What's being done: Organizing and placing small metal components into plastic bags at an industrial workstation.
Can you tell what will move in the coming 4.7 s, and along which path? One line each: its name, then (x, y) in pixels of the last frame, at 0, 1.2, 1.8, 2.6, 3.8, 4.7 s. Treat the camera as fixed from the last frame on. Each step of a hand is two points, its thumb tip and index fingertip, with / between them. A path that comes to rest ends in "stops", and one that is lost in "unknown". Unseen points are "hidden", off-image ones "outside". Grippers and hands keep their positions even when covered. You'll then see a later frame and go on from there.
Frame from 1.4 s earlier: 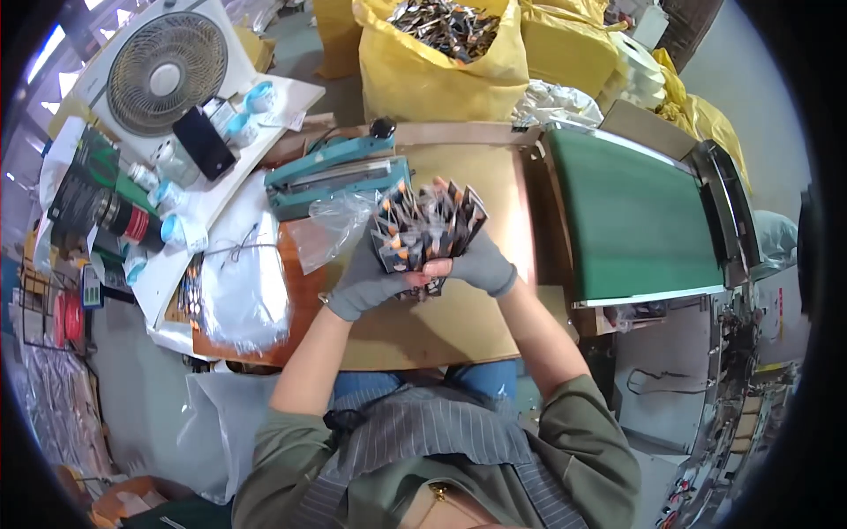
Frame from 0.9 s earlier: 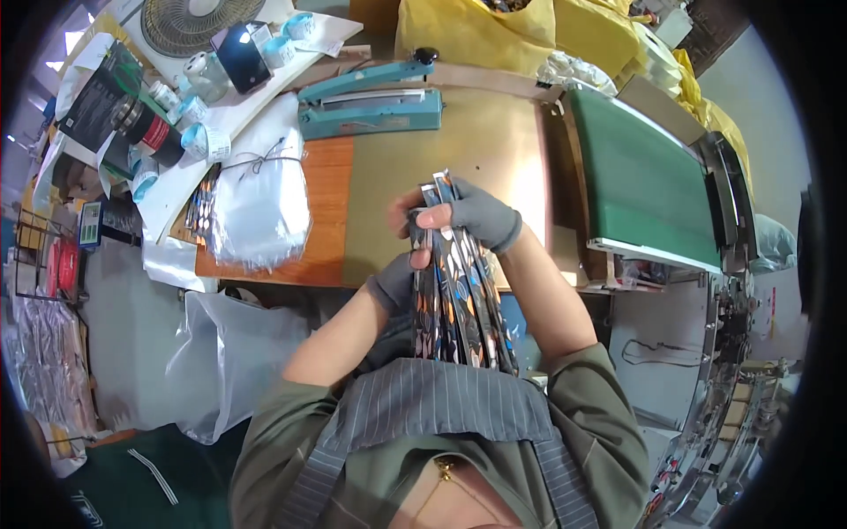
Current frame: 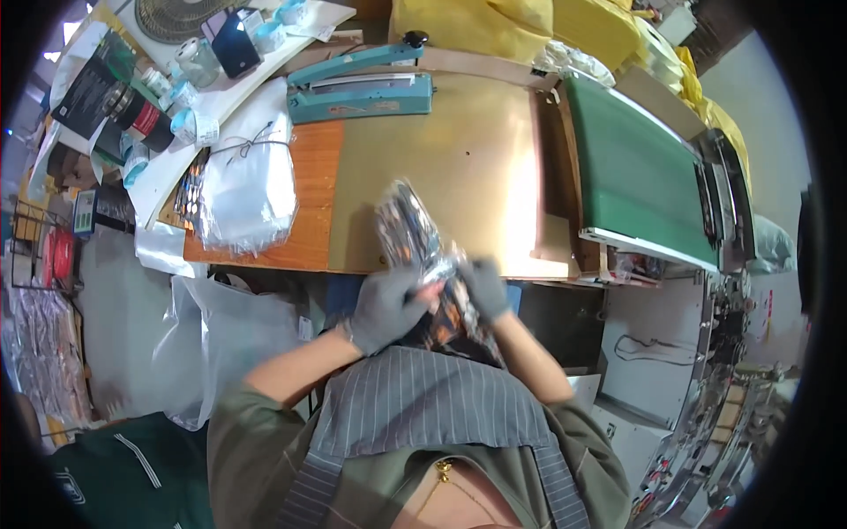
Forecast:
bundle of patterned stick packets: (434, 278) (453, 146) (381, 164) (351, 164) (354, 177) (325, 176)
small clear plastic bag: (416, 241) (454, 143) (383, 151) (351, 156) (354, 177) (326, 173)
teal heat sealer arm: (355, 62) (355, 62) (355, 62) (351, 87) (354, 65) (354, 65)
left hand: (437, 296)/(420, 297) (408, 92)/(415, 91) (386, 120)/(389, 96) (346, 135)/(342, 135) (319, 166)/(337, 177) (235, 201)/(233, 206)
right hand: (448, 270)/(453, 267) (534, 100)/(535, 99) (425, 71)/(431, 100) (410, 62)/(418, 66) (389, 153)/(379, 173) (415, 249)/(428, 213)

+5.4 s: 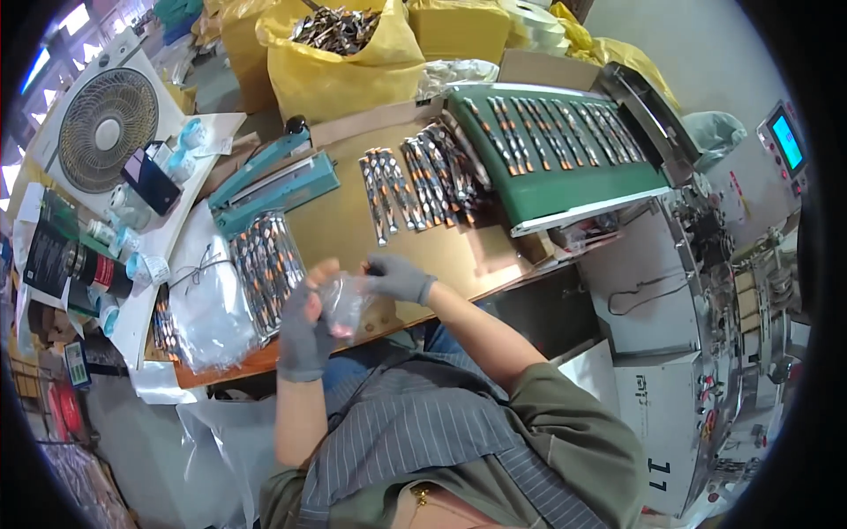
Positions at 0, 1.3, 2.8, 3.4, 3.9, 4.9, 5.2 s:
bundle of patterned stick packets: (421, 183) (393, 205) (358, 247) (388, 329) (382, 344) (364, 223) (309, 245)
small clear plastic bag: (341, 302) (312, 230) (308, 227) (328, 249) (366, 327) (363, 224) (301, 233)
left hand: (311, 291)/(329, 264) (377, 219)/(346, 200) (378, 273)/(360, 222) (299, 248)/(307, 230) (404, 378)/(380, 385) (319, 194)/(330, 195) (310, 253)/(288, 198)
right hand: (357, 288)/(363, 277) (594, 164)/(607, 153) (335, 253)/(349, 206) (352, 266)/(331, 271) (406, 346)/(415, 342) (403, 168)/(419, 133) (318, 173)/(333, 177)

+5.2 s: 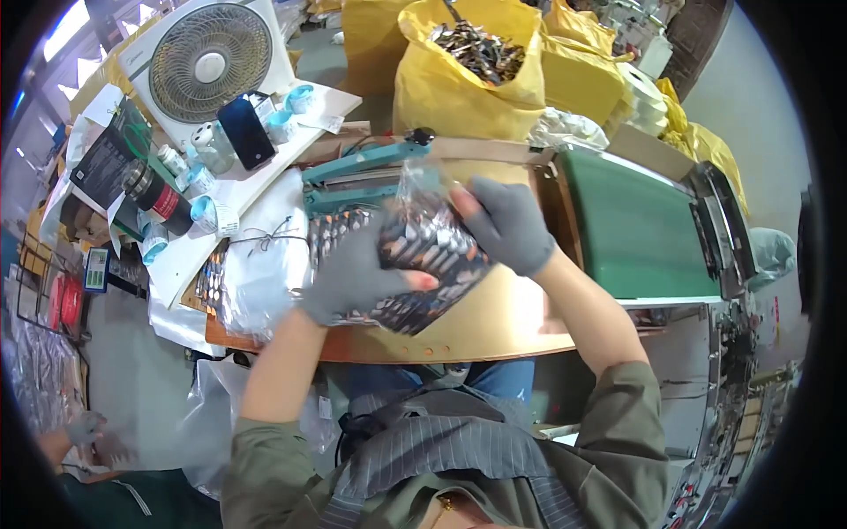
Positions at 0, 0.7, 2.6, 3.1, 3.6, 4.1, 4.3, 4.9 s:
bundle of patterned stick packets: (421, 264) (382, 247) hidden hidden hidden hidden hidden hidden
small clear plastic bag: (421, 251) (382, 240) hidden hidden hidden hidden hidden hidden
small clear plastic bag: hidden hidden hidden (268, 307) (359, 319) (418, 347) (358, 288) (383, 262)
teal heat sealer arm: (365, 159) (366, 178) (376, 159) stops
large translucent plastic bag: (232, 417) (232, 417) (220, 448) (263, 439) stops
left hand: (430, 277)/(416, 210) (371, 221)/(361, 222) (202, 484)/(216, 485) (281, 330)/(270, 323) (342, 323)/(349, 332) (381, 345)/(410, 320) (382, 305)/(380, 282) (424, 267)/(399, 245)
right hand: (458, 200)/(468, 207) (423, 152)/(429, 156) (240, 394)/(213, 378) (446, 344)/(455, 314) (448, 347)/(450, 324) (444, 330)/(450, 313) (467, 353)/(486, 322) (452, 351)/(471, 315)

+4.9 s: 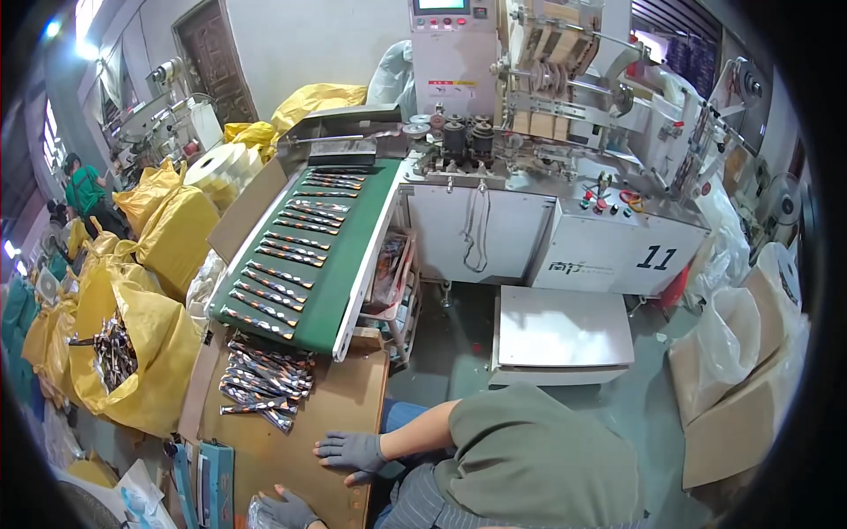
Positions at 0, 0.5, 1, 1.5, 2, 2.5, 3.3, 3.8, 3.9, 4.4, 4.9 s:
bundle of patterned stick packets: (267, 377) (267, 377) (267, 377) (267, 377) (267, 377) (267, 377) (267, 403) (231, 466) (220, 471) outside (355, 515)
small clear plastic bag: (265, 513) (267, 514) (268, 516) (269, 519) (271, 523) outside (256, 456) (236, 507) (227, 522) outside outside
left hand: (277, 484)/(258, 494) (279, 483)/(261, 491) (279, 484)/(262, 489) (278, 485)/(261, 489) (279, 488)/(262, 493) (284, 493)/(267, 500) (254, 415)/(255, 421) (236, 462)/(228, 454) (235, 471)/(209, 461) (308, 510)/(281, 493) (263, 516)/(247, 505)
right hand: (351, 482)/(323, 461) (352, 479)/(325, 457) (351, 478)/(324, 457) (351, 479)/(324, 457) (352, 481)/(325, 460) (266, 282)/(278, 257) (245, 403)/(261, 384) (238, 457)/(232, 455) (239, 465)/(222, 449) outside/(220, 493) (283, 503)/(273, 505)

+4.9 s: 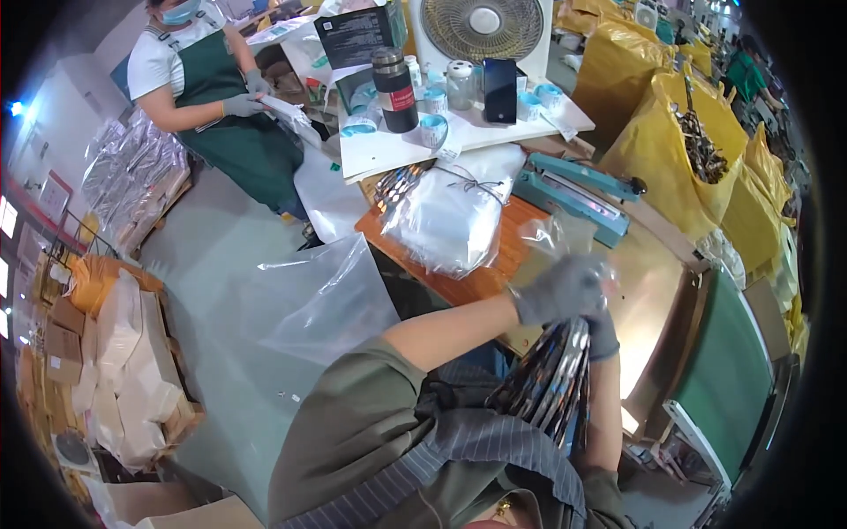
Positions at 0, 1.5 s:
bundle of patterned stick packets: (553, 370) (614, 273)
small clear plastic bag: (562, 249) (623, 276)
left hand: (601, 288)/(610, 271) (612, 210)/(609, 212)
right hand: (590, 303)/(575, 277) (666, 264)/(671, 249)

